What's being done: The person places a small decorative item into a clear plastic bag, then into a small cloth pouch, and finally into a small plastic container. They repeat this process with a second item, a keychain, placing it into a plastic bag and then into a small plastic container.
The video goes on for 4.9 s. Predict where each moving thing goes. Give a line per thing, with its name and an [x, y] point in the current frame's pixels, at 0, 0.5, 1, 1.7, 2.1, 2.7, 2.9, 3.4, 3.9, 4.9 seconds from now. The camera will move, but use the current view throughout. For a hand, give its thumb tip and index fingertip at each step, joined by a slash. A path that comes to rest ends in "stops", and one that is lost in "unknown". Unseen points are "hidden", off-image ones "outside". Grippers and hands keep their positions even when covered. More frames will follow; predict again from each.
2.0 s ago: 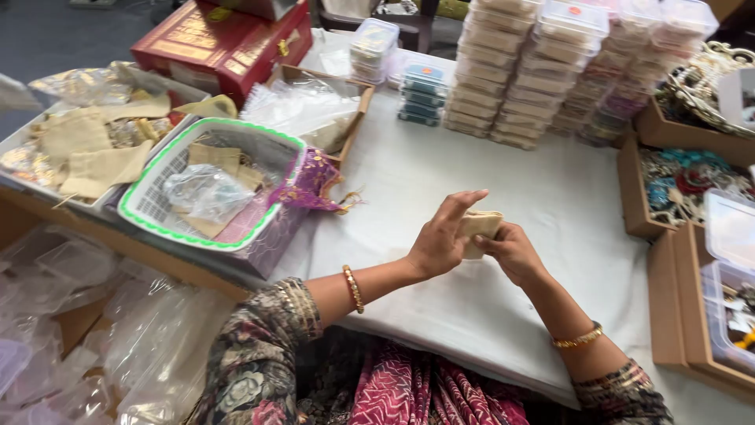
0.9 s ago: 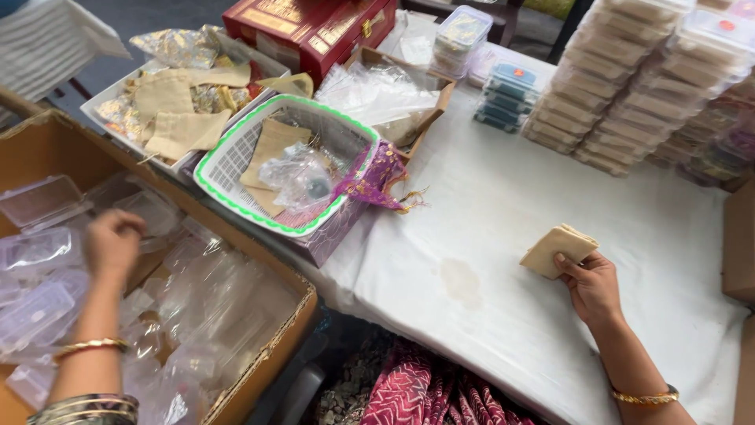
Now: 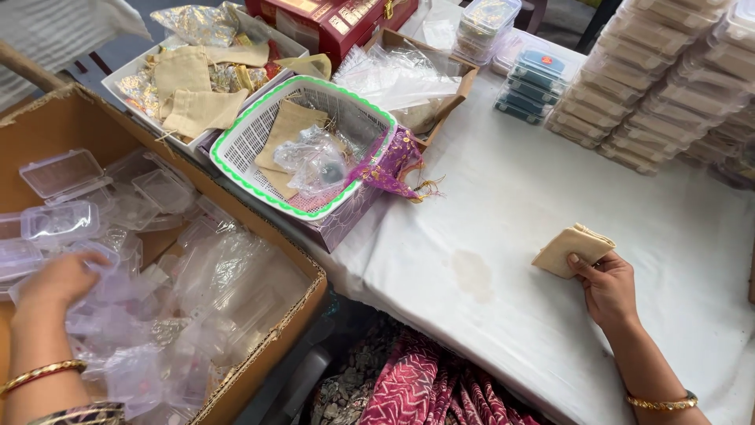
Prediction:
beige cloth pouch: [572, 249] [615, 242] [619, 242] [583, 267] [579, 266] [563, 266] [565, 267] [564, 261] [583, 272] [564, 281]
small clear hinged plastic container: [85, 269] [411, 126] [589, 259] [598, 267] [593, 260] [576, 266] [580, 268] [577, 262] [585, 271] [565, 279]
left hand: [91, 279]/[101, 266] [376, 108]/[365, 74] [555, 250]/[540, 233] [573, 251]/[583, 239] [564, 252]/[560, 248] [544, 208]/[562, 191] [554, 212]/[557, 206] [494, 126]/[494, 126] [485, 151]/[492, 130] [532, 292]/[596, 260]
right hand: [575, 255]/[575, 242] [612, 247]/[623, 235] [622, 244]/[636, 234] [580, 267]/[591, 247] [596, 269]/[590, 252] [586, 286]/[584, 279] [574, 281]/[585, 282] [569, 273]/[582, 278] [635, 256]/[656, 236] [564, 320]/[577, 294]

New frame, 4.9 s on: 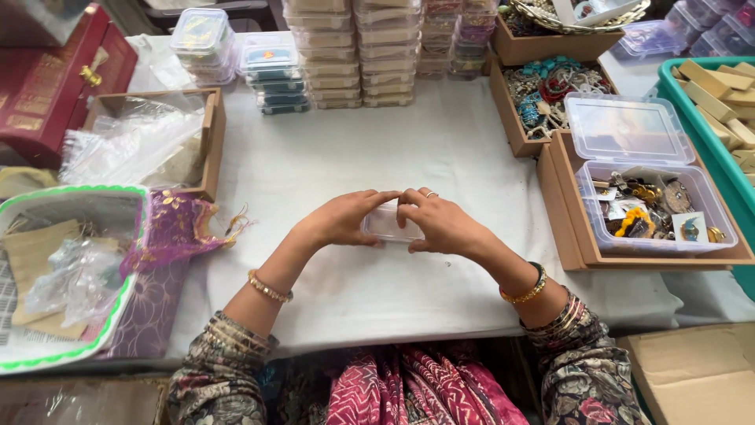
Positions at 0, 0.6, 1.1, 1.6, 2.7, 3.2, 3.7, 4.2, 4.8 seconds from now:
beige cloth pouch: [392, 224] [401, 211] [437, 84] [429, 82] [438, 73] stops
small clear hinged plastic container: [392, 222] [401, 210] [437, 84] [429, 82] [438, 73] stops
brown and black beaded face keychain: [676, 196] [676, 196] [676, 196] [676, 196] [676, 196] [702, 165] [615, 153] [387, 208] [386, 210]
left hand: [377, 250]/[401, 192] [384, 235]/[389, 176] [375, 223]/[374, 182] [379, 228]/[377, 186] [378, 221]/[378, 185] [378, 220]/[378, 186] [384, 216]/[387, 189] [381, 209]/[384, 176] [378, 211]/[375, 188]
right hand: [412, 253]/[406, 227] [423, 227]/[400, 196] [451, 97]/[446, 64] [447, 94]/[430, 74] [717, 174]/[722, 145] [698, 178]/[699, 157] [633, 159]/[648, 137] [409, 189]/[406, 176] [397, 203]/[399, 202]

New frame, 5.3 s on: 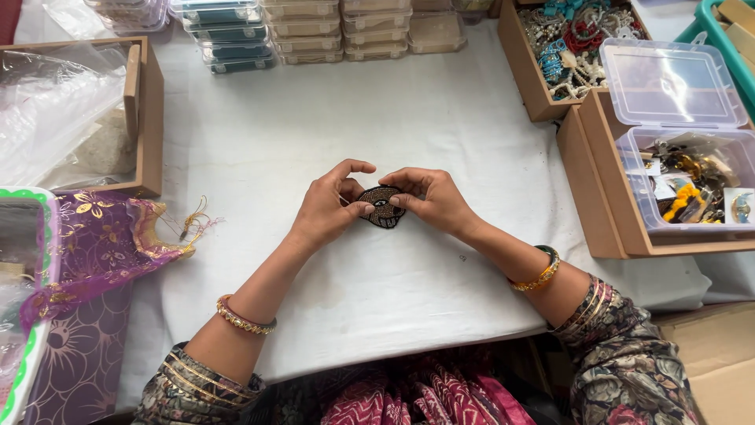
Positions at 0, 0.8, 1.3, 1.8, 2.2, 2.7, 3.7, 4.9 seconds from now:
purple and gold organza pouch: [100, 246] [100, 246] [100, 246] [100, 246] [100, 246] [100, 235] outside outside
left hand: [373, 208]/[372, 173] [372, 181]/[367, 200] [364, 175]/[358, 196] [323, 161]/[324, 163] [157, 175]/[136, 157] [42, 247]/[35, 222] outside outside
right hand: [392, 199]/[382, 182] [383, 217]/[380, 181] [393, 200]/[387, 180] [408, 189]/[407, 187] [417, 177]/[409, 176] [409, 185]/[405, 181] stops

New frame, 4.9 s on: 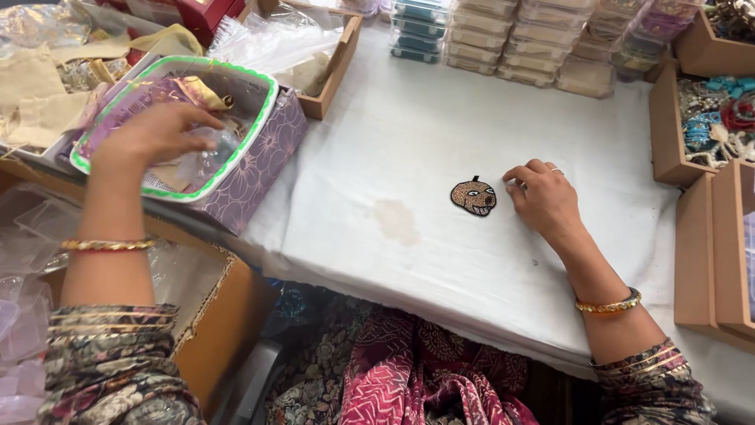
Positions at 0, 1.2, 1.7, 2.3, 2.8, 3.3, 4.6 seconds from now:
brown and black beaded face keychain: [473, 197] [473, 197] [478, 199] [512, 187] [531, 173] [530, 170] [480, 182]
clear plastic zip bag: hidden outside [464, 149] [480, 149] [457, 193] [463, 203] [454, 207]
left hand: [211, 143]/[215, 125] [318, 10]/outside [449, 131]/[457, 121] [473, 131]/[472, 127] [452, 148]/[446, 130] [468, 151]/[469, 156] [480, 159]/[478, 151]
right hand: [511, 186]/[507, 182] [512, 188]/[509, 184] [477, 215]/[489, 176] [514, 189]/[519, 171] [543, 170]/[544, 154] [543, 170]/[544, 154] [484, 165]/[491, 161]

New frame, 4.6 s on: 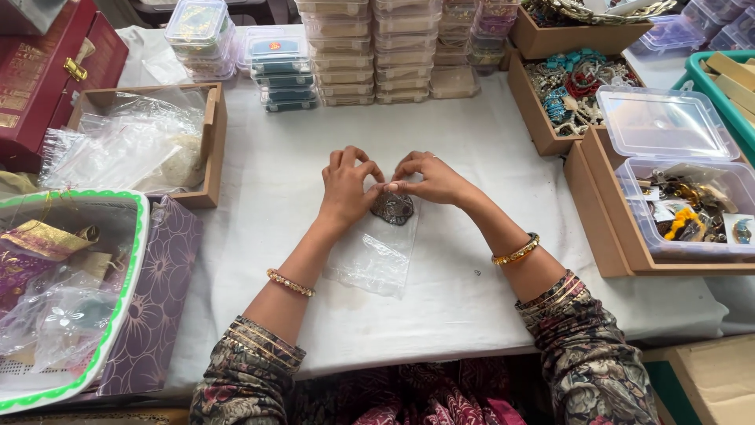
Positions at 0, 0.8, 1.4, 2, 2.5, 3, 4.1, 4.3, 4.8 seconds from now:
brown and black beaded face keychain: [393, 207] [375, 197] [386, 189] [381, 180] [381, 182] [385, 165] [380, 183] [380, 182] [388, 170]
clear plastic zip bag: [377, 240] [373, 201] [381, 158] [375, 146] [374, 146] [372, 133] [369, 174] [368, 176] [376, 162]
left hand: [384, 187]/[380, 180] [372, 167]/[368, 164] [369, 156]/[369, 159] [349, 149]/[335, 132] [362, 162]/[360, 132] [361, 162]/[347, 113] [359, 187]/[353, 148] [359, 189]/[351, 147] [370, 174]/[376, 139]
right hand: [391, 191]/[396, 184] [394, 179]/[398, 130] [401, 157]/[398, 147] [405, 149]/[421, 115] [394, 172]/[391, 147] [401, 159]/[410, 145] [394, 182]/[391, 170] [395, 181]/[386, 163] [383, 187]/[386, 137]

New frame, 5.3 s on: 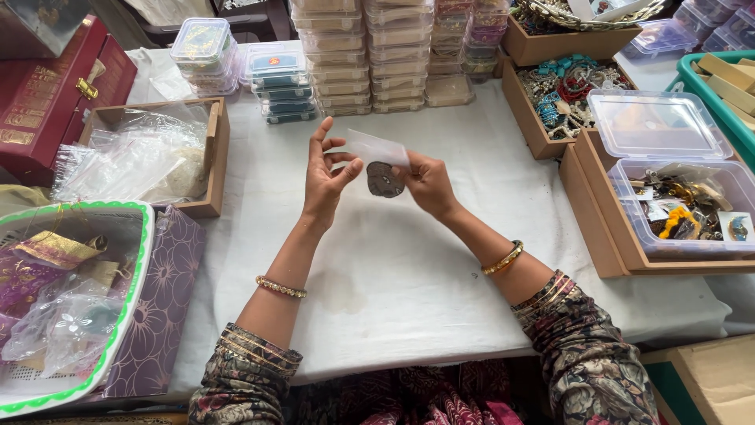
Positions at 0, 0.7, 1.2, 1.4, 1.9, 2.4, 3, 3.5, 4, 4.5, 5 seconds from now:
left hand: [360, 162]/[327, 118] [384, 190]/[378, 160] [373, 173]/[373, 169] [370, 169]/[374, 170] [357, 169]/[359, 173] [367, 184]/[367, 157] [378, 189]/[364, 149] [367, 186]/[359, 144] [367, 180]/[361, 144] [362, 175]/[363, 170] [358, 175]/[354, 176]
right hand: [394, 168]/[386, 158] [391, 168]/[389, 168] [389, 171]/[396, 173] [389, 172]/[390, 165] [395, 164]/[395, 164] [390, 178]/[387, 168] [387, 179]/[388, 166] [381, 187]/[383, 169] [380, 188]/[378, 174] [377, 194]/[376, 181] [379, 180]/[379, 173]

